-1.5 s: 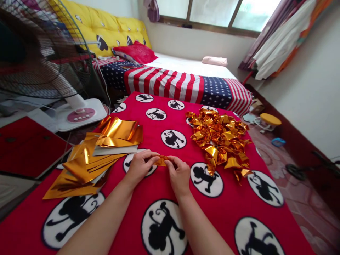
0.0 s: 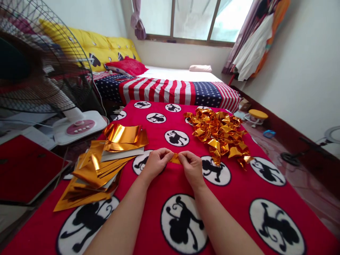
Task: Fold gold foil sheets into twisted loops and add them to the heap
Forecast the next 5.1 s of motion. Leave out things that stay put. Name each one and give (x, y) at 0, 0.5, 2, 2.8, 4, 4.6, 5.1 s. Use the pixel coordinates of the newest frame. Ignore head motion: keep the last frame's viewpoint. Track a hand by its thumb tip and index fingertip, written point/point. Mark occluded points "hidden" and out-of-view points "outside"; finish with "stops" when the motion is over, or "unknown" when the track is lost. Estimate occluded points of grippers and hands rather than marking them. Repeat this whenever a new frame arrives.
left hand: (175, 153)/(173, 159) (175, 154)/(168, 166) (170, 149)/(169, 160) (168, 148)/(166, 162) (170, 150)/(170, 151) (172, 154)/(171, 147) (172, 154)/(171, 151)
right hand: (179, 155)/(178, 159) (179, 154)/(179, 160) (180, 153)/(179, 160) (184, 153)/(182, 160) (181, 155)/(179, 161) (186, 152)/(188, 152) (181, 154)/(182, 155)

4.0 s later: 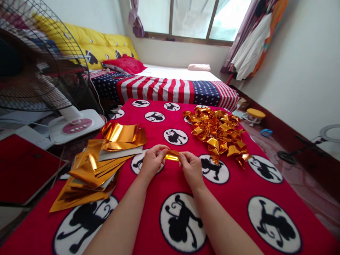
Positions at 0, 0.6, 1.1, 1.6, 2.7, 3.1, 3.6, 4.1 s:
left hand: (169, 149)/(169, 150) (170, 152)/(169, 146) (171, 152)/(170, 150) (172, 153)/(170, 149) (169, 153)/(168, 149) (162, 153)/(164, 152) (167, 155)/(169, 152) (172, 157)/(173, 157)
right hand: (180, 153)/(178, 160) (185, 150)/(187, 151) (180, 152)/(181, 154) (180, 153)/(180, 153) (177, 155)/(177, 152) stops

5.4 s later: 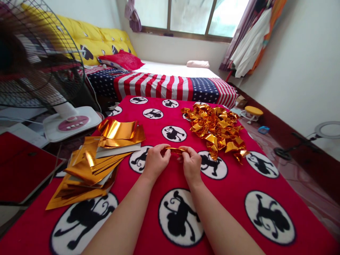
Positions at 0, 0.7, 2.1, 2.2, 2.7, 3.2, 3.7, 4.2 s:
left hand: (169, 151)/(172, 147) (168, 154)/(176, 147) (174, 151)/(176, 147) (173, 148)/(175, 145) (169, 146)/(166, 155) stops
right hand: (184, 152)/(179, 149) (175, 151)/(178, 149) (182, 152)/(179, 152) (181, 151)/(179, 152) (182, 148)/(179, 157) (183, 148)/(179, 159) (183, 148)/(179, 158) (181, 149)/(177, 156)

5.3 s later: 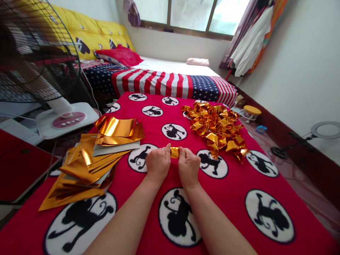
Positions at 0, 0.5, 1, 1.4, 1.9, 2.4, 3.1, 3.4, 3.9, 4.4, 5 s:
right hand: (182, 147)/(178, 157) (182, 147)/(178, 157) (182, 147)/(179, 157) (183, 147)/(179, 158) (183, 148)/(179, 158) (184, 147)/(178, 153) stops

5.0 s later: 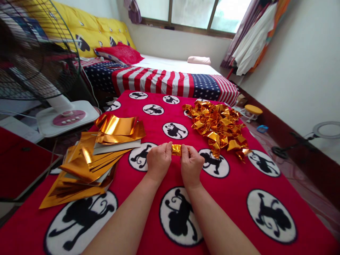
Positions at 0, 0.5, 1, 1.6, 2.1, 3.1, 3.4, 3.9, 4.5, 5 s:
left hand: (170, 143)/(169, 152) (171, 144)/(169, 152) (172, 144)/(170, 153) (171, 144)/(169, 153) (172, 144)/(169, 153) (170, 143)/(170, 141) (172, 145)/(172, 144) (169, 143)/(169, 151) stops
right hand: (184, 146)/(180, 150) (185, 146)/(180, 151) (185, 146)/(180, 152) (186, 146)/(181, 153) (186, 146)/(181, 151) (189, 145)/(184, 144) (186, 145)/(183, 145) (186, 145)/(181, 148) stops

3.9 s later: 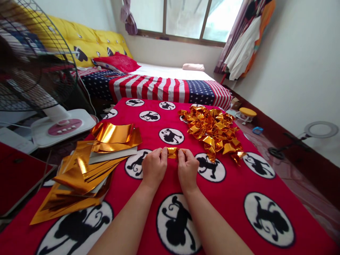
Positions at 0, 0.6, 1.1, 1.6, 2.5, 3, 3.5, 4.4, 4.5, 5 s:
folded gold foil piece: (172, 152) (172, 153) (173, 154) (173, 154) (174, 153) (173, 154) (172, 153) (173, 146) (173, 144) (197, 140)
left hand: (165, 149)/(165, 157) (164, 149)/(164, 155) (166, 150)/(166, 157) (166, 150)/(166, 157) (167, 150)/(165, 159) (167, 150)/(166, 158) (165, 149)/(164, 157) (166, 149)/(165, 146) (165, 150)/(165, 148) (169, 151)/(168, 149)
right hand: (182, 151)/(177, 153) (181, 151)/(176, 156) (181, 151)/(178, 154) (181, 151)/(177, 155) (183, 150)/(179, 153) (181, 151)/(176, 157) (182, 151)/(180, 149) (185, 150)/(183, 149) (185, 150)/(183, 149) (192, 150)/(193, 152)

